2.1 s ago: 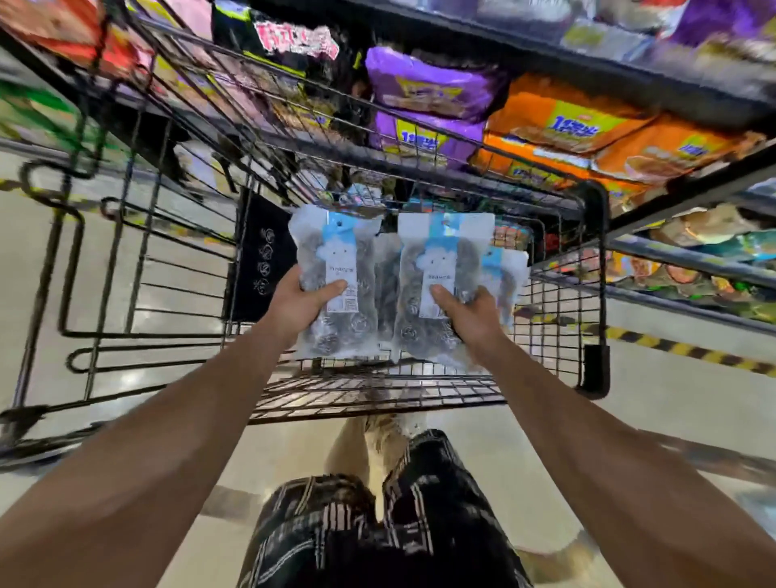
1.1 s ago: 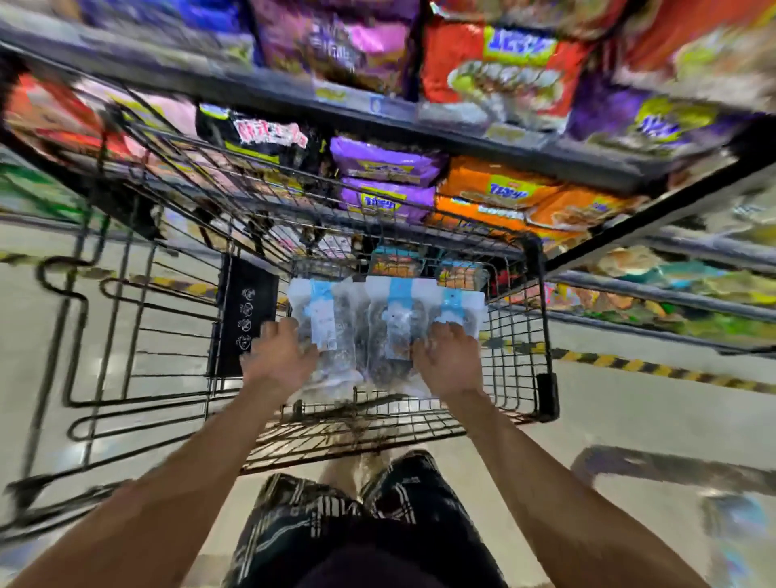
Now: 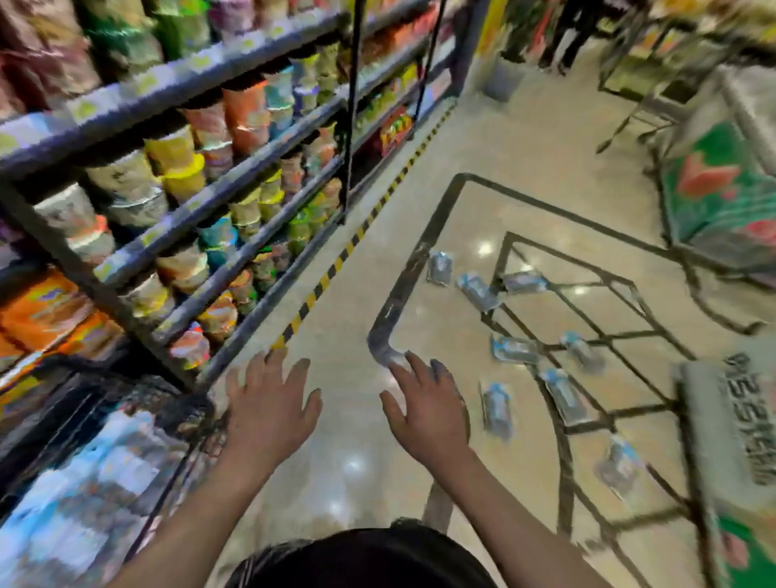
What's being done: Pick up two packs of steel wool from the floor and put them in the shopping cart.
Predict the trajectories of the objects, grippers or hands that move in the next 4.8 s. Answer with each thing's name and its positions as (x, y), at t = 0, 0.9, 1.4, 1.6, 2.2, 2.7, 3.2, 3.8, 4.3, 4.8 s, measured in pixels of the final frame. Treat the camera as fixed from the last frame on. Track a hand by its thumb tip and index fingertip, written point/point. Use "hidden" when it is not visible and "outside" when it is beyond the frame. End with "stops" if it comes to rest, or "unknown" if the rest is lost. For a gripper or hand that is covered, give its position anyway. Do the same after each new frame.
steel wool pack with blue and white label: (440, 268) (440, 268) (440, 268) (440, 268) (440, 268) (440, 268) (439, 267) (477, 217) (498, 151) (460, 130)
steel wool pack with blue and white label: (478, 291) (478, 291) (478, 291) (478, 291) (478, 291) (478, 291) (474, 291) (512, 224) (544, 150) (496, 127)
left hand: (313, 400)/(297, 383) (462, 270)/(459, 258) (483, 208)/(478, 202) (492, 200)/(489, 191) (505, 186)/(496, 188) (458, 256)/(454, 255) (443, 270)/(434, 270) (479, 216)/(476, 216) (504, 143)/(496, 147) (469, 120)/(455, 127)
right hand: (389, 391)/(397, 370) (509, 288)/(518, 277) (520, 212)/(527, 214) (528, 201)/(536, 201) (536, 198)/(541, 203) (487, 266)/(493, 270) (474, 291)/(482, 293) (513, 220)/(517, 229) (545, 140)/(545, 153) (497, 124)/(496, 127)

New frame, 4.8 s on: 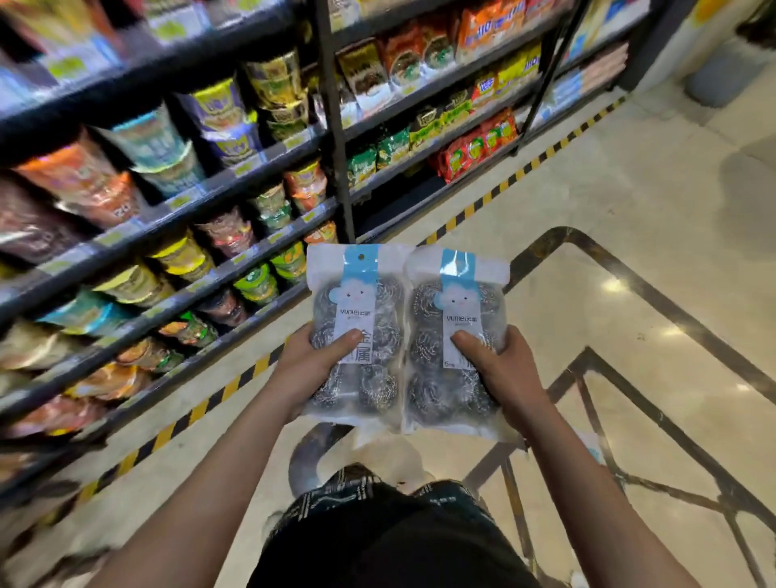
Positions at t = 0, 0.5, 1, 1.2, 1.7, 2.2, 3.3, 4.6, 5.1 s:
steel wool pack with blue and white label: (356, 332) (30, 490) outside outside outside outside outside outside hidden
steel wool pack with blue and white label: (457, 339) (174, 425) outside outside outside outside outside outside hidden
left hand: (363, 332)/(351, 320) (48, 481)/(59, 466) outside outside outside outside outside outside outside
right hand: (455, 340)/(467, 331) (177, 421)/(217, 395) outside outside outside outside outside outside outside

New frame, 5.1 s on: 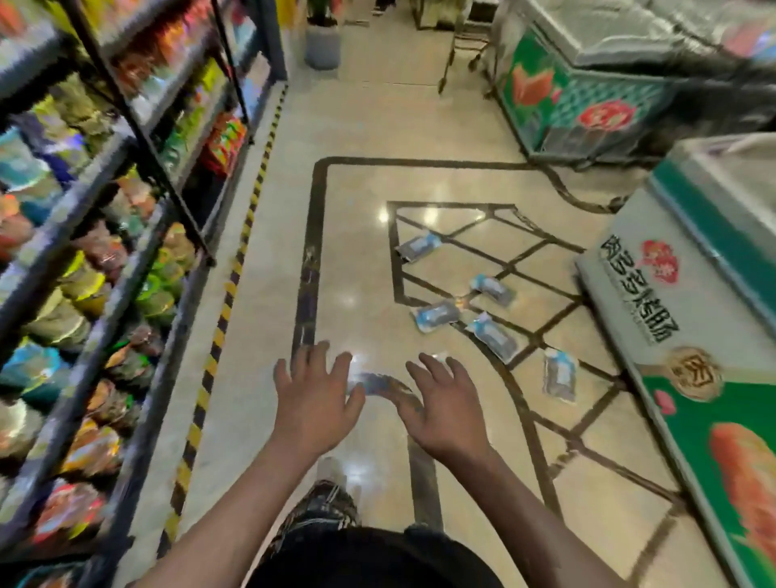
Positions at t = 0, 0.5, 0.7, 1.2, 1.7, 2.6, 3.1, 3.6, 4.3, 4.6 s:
steel wool pack with blue and white label: (436, 316) (436, 316) (436, 316) (436, 316) (436, 316) (438, 312) (457, 288) (501, 215) (529, 204) (545, 230)
steel wool pack with blue and white label: (440, 374) (440, 374) (440, 374) (440, 374) (440, 374) (443, 374) (488, 315) (550, 225) (559, 214) (544, 255)
left hand: (355, 390)/(340, 372) (419, 321)/(409, 308) (427, 270)/(421, 259) (450, 240)/(448, 228) (465, 248)/(462, 239) (438, 318)/(441, 320) (463, 286)/(461, 288) (502, 213)/(499, 213) (529, 205)/(537, 204) (546, 229)/(555, 236)
right hand: (396, 394)/(409, 369) (459, 335)/(472, 326) (460, 282)/(477, 273) (495, 267)/(512, 267) (504, 275)/(515, 276) (438, 376)/(448, 379) (488, 317)/(492, 321) (552, 234)/(556, 238) (557, 229)/(574, 238) (550, 268)/(559, 289)

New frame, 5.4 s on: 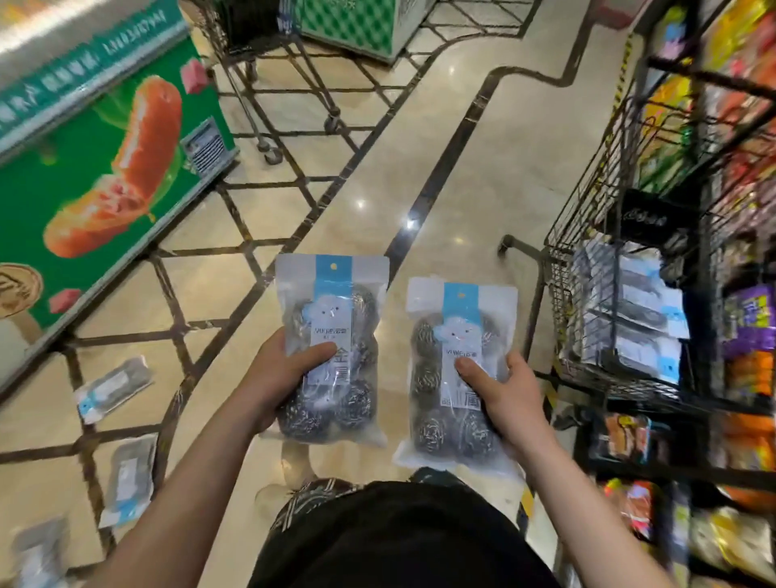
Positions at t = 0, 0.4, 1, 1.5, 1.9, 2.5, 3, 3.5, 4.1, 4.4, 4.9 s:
steel wool pack with blue and white label: (329, 349) (471, 328) (610, 242) (668, 234) (698, 239) (656, 251) (628, 262) (636, 262) (636, 262) hidden hidden
steel wool pack with blue and white label: (458, 373) (586, 387) (674, 322) (699, 316) (724, 322) (661, 339) (640, 348) (652, 342) (652, 342) (652, 342) hidden
left hand: (333, 351)/(327, 331) (480, 328)/(472, 314) (615, 241)/(611, 237) (676, 231)/(671, 234) (709, 240)/(698, 241) (660, 254)/(654, 250) (632, 264)/(633, 250) (699, 244)/(692, 244) (673, 290)/(677, 304) (536, 319)/(542, 348) (350, 308)/(345, 340)
right hand: (458, 364)/(474, 353) (604, 372)/(627, 360) (702, 298)/(695, 326) (722, 306)/(727, 324) (743, 315)/(744, 331) (664, 335)/(665, 347) (639, 343)/(641, 378) (692, 304)/(678, 328) (643, 316)/(642, 352) (488, 321)/(463, 351) (306, 280)/(282, 293)

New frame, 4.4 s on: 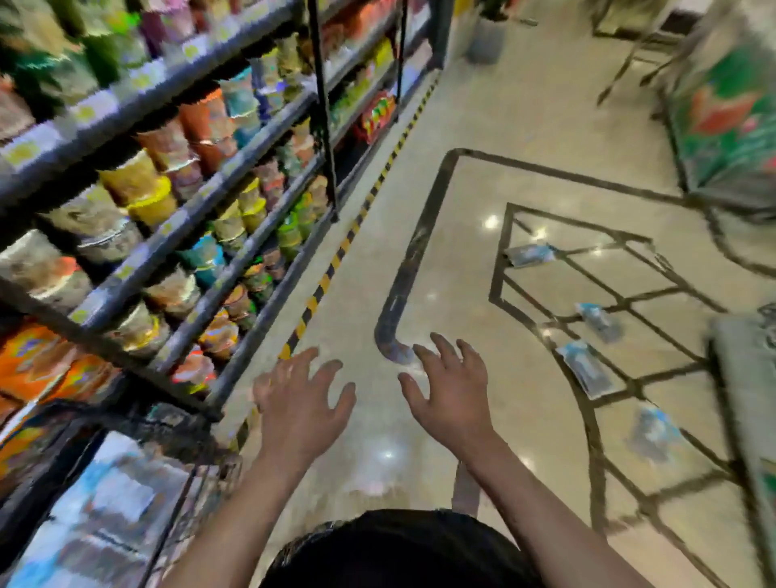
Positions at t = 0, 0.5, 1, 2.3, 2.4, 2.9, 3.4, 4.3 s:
steel wool pack with blue and white label: (587, 369) (587, 369) (587, 369) (587, 369) (587, 369) (587, 369) (605, 371) outside
steel wool pack with blue and white label: (652, 434) (652, 434) (652, 434) (652, 434) (652, 434) (652, 434) (661, 430) outside
left hand: (350, 389)/(337, 374) (536, 373)/(523, 357) (636, 345)/(624, 332) outside/(767, 333) (768, 352)/(744, 340) (613, 388)/(602, 389) (618, 377)/(594, 371) outside
right hand: (406, 373)/(420, 355) (588, 409)/(598, 408) (691, 388)/(701, 400) outside outside (659, 437)/(670, 442) (661, 431)/(662, 437) outside

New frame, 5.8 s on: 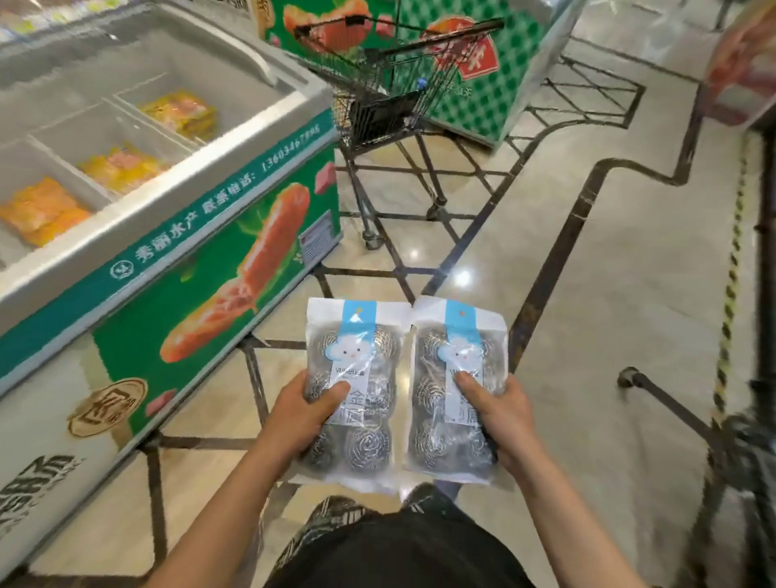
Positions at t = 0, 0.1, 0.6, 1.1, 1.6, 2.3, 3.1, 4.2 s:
steel wool pack with blue and white label: (352, 390) (405, 398) (617, 400) outside outside outside outside outside
steel wool pack with blue and white label: (456, 388) (503, 399) (711, 460) outside outside outside outside outside
left hand: (350, 384)/(341, 375) (394, 392)/(388, 382) (595, 394)/(584, 383) outside outside outside outside outside
right hand: (455, 378)/(462, 369) (501, 387)/(508, 377) (707, 449)/(714, 444) outside outside outside outside outside

